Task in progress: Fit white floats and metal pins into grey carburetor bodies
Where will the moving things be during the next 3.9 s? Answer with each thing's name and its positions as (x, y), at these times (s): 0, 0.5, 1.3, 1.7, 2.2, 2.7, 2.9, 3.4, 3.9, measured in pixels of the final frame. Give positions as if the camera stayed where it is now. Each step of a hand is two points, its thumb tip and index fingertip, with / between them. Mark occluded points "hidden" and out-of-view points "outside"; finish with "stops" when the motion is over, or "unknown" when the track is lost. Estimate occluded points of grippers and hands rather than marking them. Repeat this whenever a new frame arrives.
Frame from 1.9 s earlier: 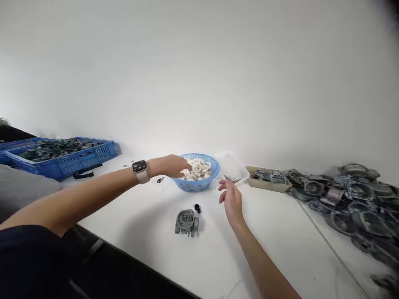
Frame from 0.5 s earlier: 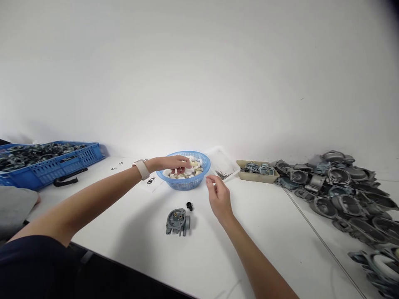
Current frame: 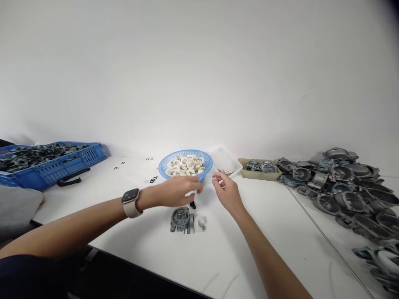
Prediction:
white plastic float: (201, 223) (193, 219) (181, 214) stops
left hand: (193, 194)/(198, 197) (203, 242)/(214, 229) (175, 221)/(185, 210) (178, 220)/(188, 210) (176, 228)/(187, 208) (180, 233)/(184, 206) (180, 237)/(186, 207) (181, 225)/(183, 208) (179, 225)/(180, 211)
right hand: (215, 180)/(211, 179) (210, 186)/(209, 192) (209, 186)/(207, 192) (209, 187)/(208, 192) (211, 184)/(212, 188) (224, 173)/(226, 172) (223, 174)/(225, 171) (224, 174)/(226, 171) (220, 167)/(223, 169)

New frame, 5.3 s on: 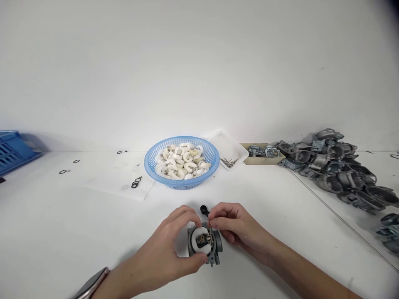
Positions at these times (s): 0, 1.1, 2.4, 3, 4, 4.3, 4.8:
right hand: (209, 222)/(209, 221) (213, 222)/(207, 226) (213, 222)/(208, 226) stops

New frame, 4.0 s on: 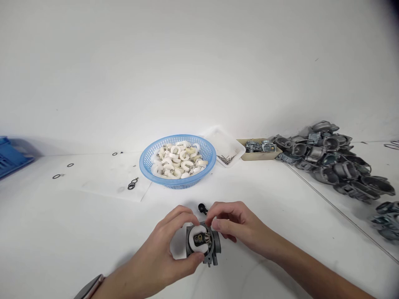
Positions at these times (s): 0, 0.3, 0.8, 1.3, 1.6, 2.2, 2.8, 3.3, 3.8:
thin metal pin: (206, 228) (207, 229) (207, 229) (207, 230) (207, 230) (207, 231) (208, 235) (209, 238) (209, 240)
left hand: (195, 254)/(201, 232) (194, 253)/(201, 233) (195, 253)/(201, 233) (196, 252)/(200, 231) (195, 253)/(201, 231) (195, 252)/(201, 231) (196, 253)/(201, 233) (189, 220)/(190, 211) (173, 199)/(184, 202)
right hand: (210, 222)/(206, 227) (210, 223)/(206, 228) (210, 223)/(206, 228) (209, 224)/(205, 229) (209, 223)/(206, 229) (210, 224)/(205, 228) (210, 223)/(205, 226) (208, 265)/(192, 222) (209, 275)/(191, 214)

